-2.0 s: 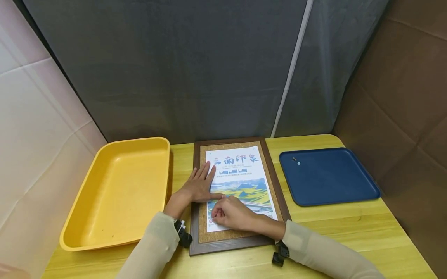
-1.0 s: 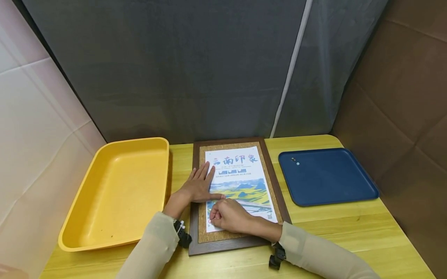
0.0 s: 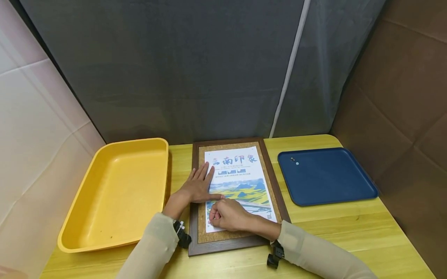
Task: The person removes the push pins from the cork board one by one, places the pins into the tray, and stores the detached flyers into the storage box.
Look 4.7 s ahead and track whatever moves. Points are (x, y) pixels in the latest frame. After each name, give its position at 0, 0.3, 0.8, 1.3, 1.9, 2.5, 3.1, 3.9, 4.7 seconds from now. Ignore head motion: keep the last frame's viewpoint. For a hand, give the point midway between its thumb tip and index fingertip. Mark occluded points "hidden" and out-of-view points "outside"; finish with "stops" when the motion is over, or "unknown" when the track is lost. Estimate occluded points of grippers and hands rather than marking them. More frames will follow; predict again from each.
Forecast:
pink push pin: (210, 222) (210, 222) (210, 224) (213, 222) (220, 217) (231, 206) (248, 192) (266, 178) (286, 168)
right hand: (202, 221) (203, 221) (203, 223) (205, 222) (211, 216) (223, 205) (239, 191) (257, 178) (278, 168)

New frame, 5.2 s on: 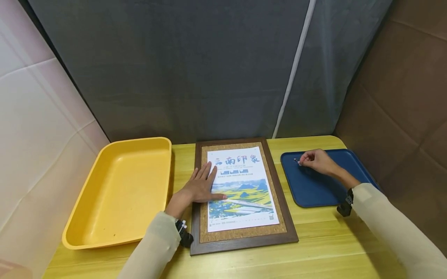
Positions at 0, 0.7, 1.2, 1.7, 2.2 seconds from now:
right hand: (290, 163) (294, 163) (294, 163) (293, 158) (277, 158)

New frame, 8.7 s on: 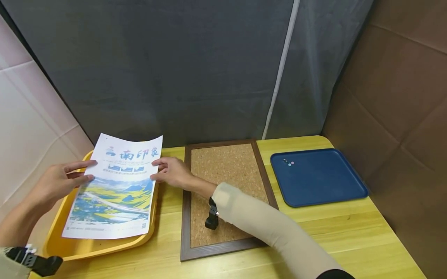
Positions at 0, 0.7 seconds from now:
landscape flyer: (117, 186) (111, 192)
left hand: (87, 170) (81, 177)

